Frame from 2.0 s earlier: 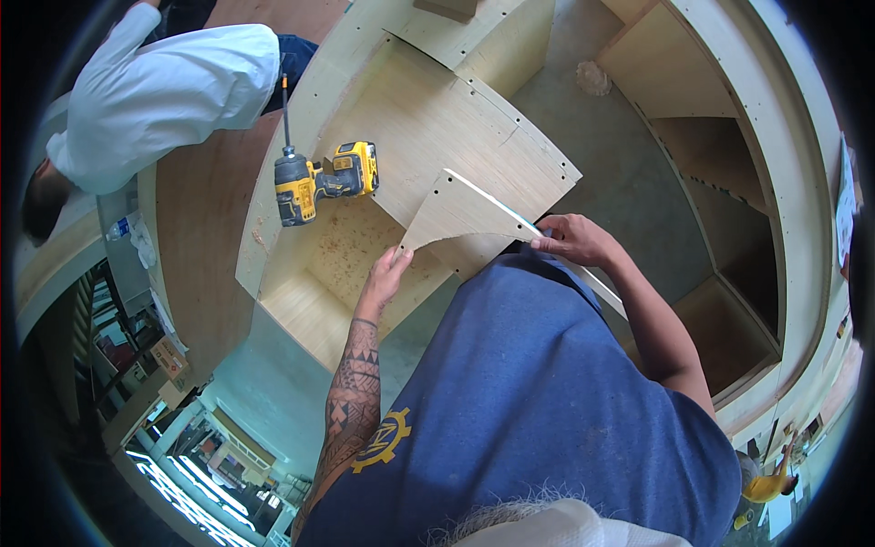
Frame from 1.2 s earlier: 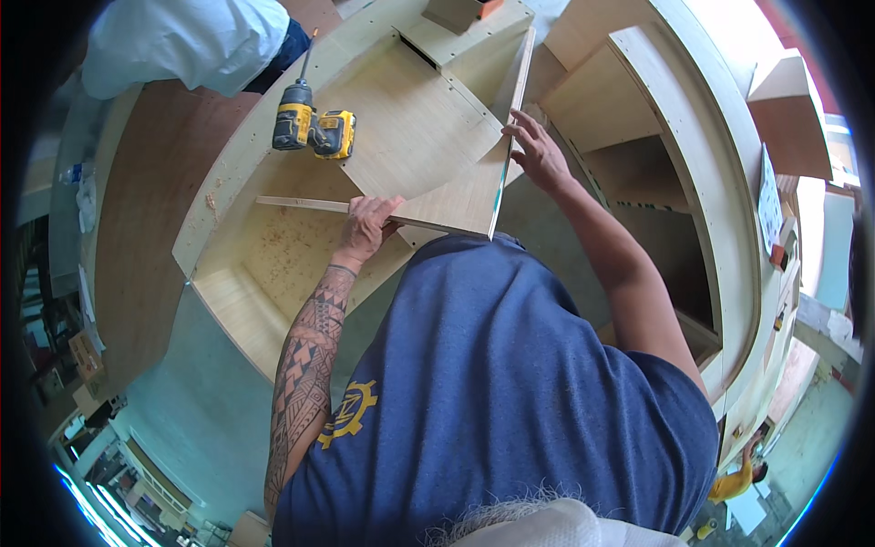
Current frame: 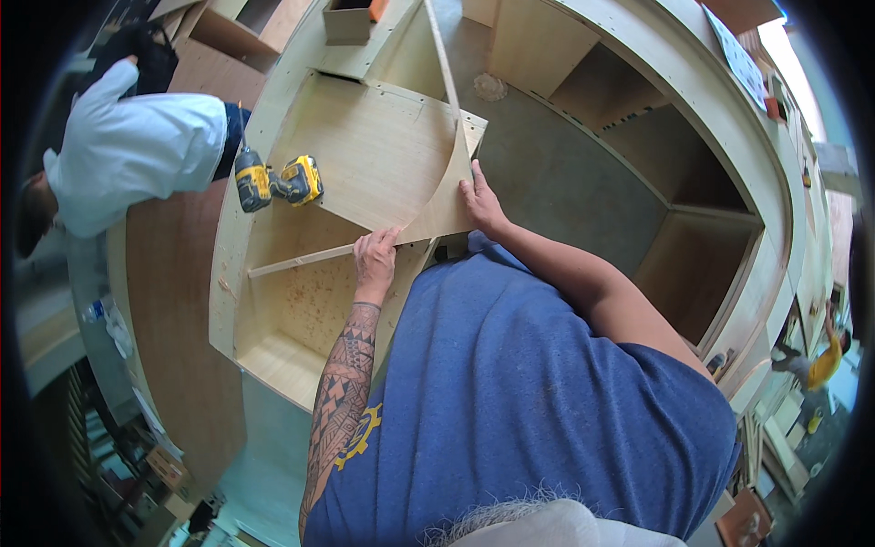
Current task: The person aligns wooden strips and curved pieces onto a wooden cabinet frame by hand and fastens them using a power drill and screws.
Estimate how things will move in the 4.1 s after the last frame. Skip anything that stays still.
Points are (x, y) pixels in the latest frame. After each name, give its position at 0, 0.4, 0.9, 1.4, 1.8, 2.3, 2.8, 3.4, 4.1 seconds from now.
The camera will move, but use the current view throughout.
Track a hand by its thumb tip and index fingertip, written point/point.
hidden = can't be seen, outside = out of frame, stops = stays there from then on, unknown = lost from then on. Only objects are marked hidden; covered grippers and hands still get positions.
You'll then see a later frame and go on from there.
right hand: (460, 177)/(477, 154) (460, 179)/(473, 155) (456, 183)/(467, 159) (464, 181)/(466, 160) (461, 182)/(462, 163) (485, 224)/(480, 198) (474, 219)/(476, 210) (474, 219)/(478, 213) (471, 209)/(475, 213)

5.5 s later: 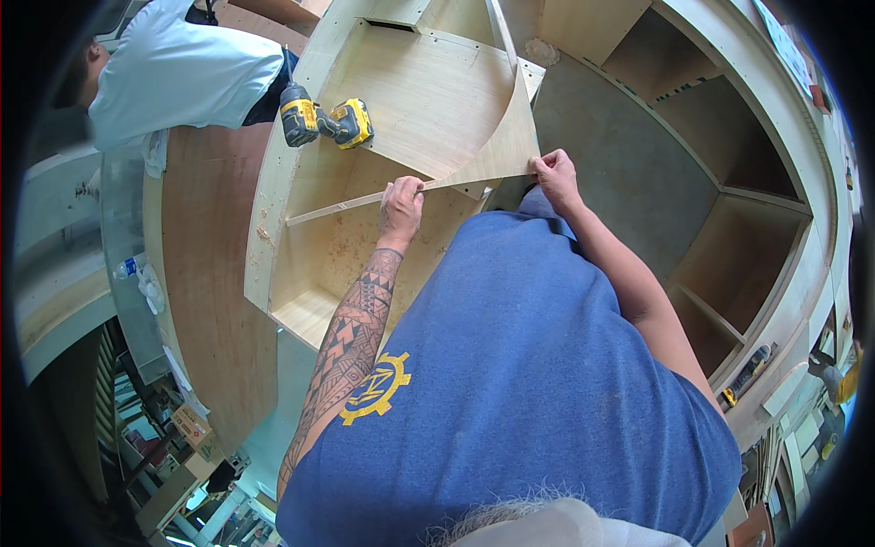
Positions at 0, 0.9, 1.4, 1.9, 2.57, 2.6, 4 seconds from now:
curved plywood corner brace with two wooden strips: (507, 150) (507, 159) (500, 164) (497, 167) (502, 163) (501, 163) (500, 170)
left hand: (422, 191)/(421, 181) (419, 204)/(417, 194) (521, 88)/(494, 86) (518, 94)/(501, 95) (523, 94)/(507, 90) (523, 95)/(507, 90) (522, 98)/(500, 85)
right hand: (533, 155)/(541, 160) (528, 171)/(535, 140) (527, 175)/(528, 141) (522, 174)/(527, 142) stops

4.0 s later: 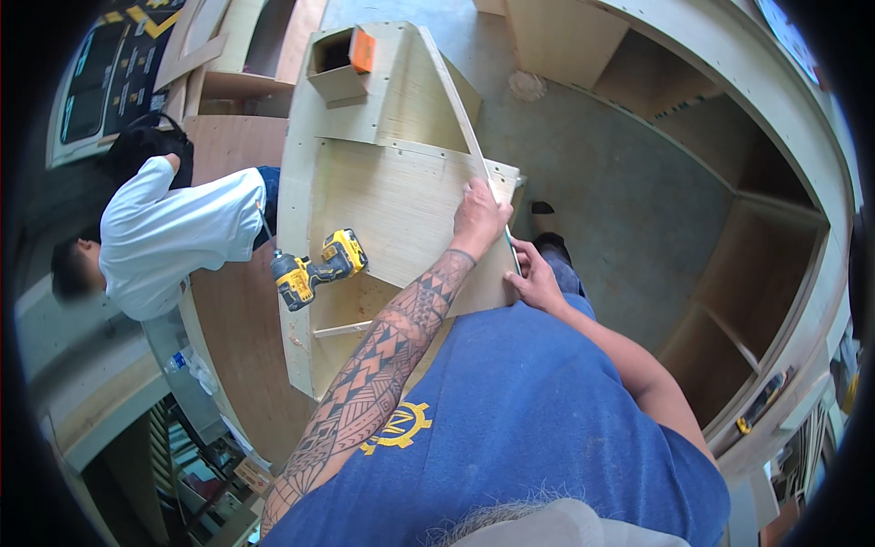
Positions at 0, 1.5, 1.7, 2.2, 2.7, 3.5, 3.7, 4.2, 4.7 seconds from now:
curved plywood corner brace with two wooden strips: (489, 280) (495, 277) (500, 270) (505, 262) (501, 263) (507, 262) (502, 260) (501, 267) (498, 277)
yellow and black cordless drill: (317, 271) (317, 271) (317, 271) (317, 271) (317, 271) (317, 267) (317, 271) (390, 355) (457, 352)
left hand: (503, 196)/(479, 185) (227, 101)/(227, 96) (215, 198)/(215, 196) (263, 166)/(260, 164) (274, 168)/(273, 170) (343, 250)/(323, 231) (325, 240)/(312, 232) (408, 332)/(397, 311) (479, 343)/(472, 343)
right hand: (509, 273)/(510, 240) (511, 266)/(513, 232) (515, 261)/(517, 225) (517, 253)/(521, 218) (514, 256)/(516, 222) (520, 254)/(523, 218) (514, 253)/(518, 216) (511, 260)/(523, 222) (503, 274)/(502, 241)

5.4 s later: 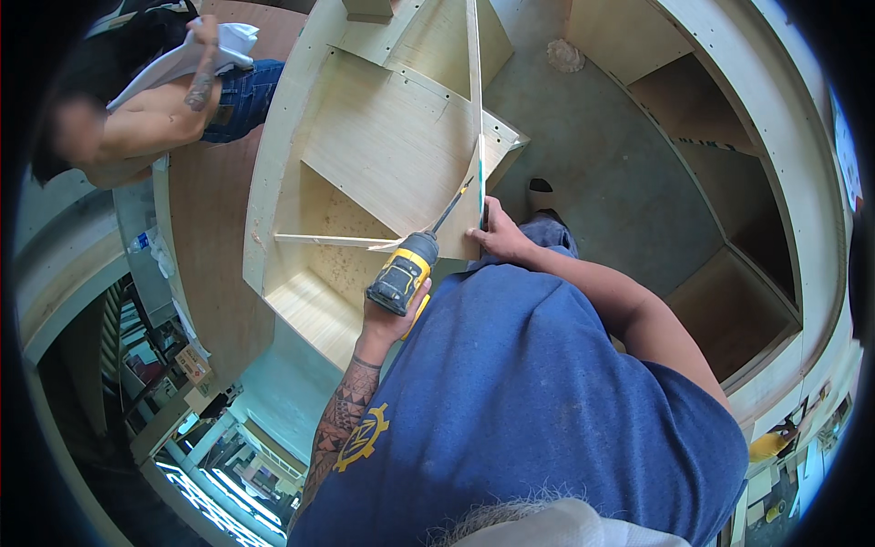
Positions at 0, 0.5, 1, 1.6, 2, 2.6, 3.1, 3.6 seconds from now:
curved plywood corner brace with two wooden strips: (461, 228) (459, 232) (461, 233) (462, 231) (463, 226) (455, 206) (487, 188) (516, 171)
yellow and black cordless drill: (403, 278) (398, 257) (405, 241) (412, 240) (388, 263) (374, 317) (367, 333) (372, 317)
left hand: (430, 281)/(420, 274) (421, 265)/(411, 254) (430, 250)/(418, 234) (437, 251)/(423, 238) (420, 266)/(410, 260) (402, 302)/(400, 301) (392, 318)/(390, 316) (397, 303)/(393, 302)
right hand: (467, 228)/(477, 197) (467, 232)/(475, 203) (469, 234)/(474, 202) (468, 235)/(476, 201) (469, 225)/(479, 203) (472, 196)/(476, 184) (500, 172)/(500, 163) (523, 150)/(528, 140)

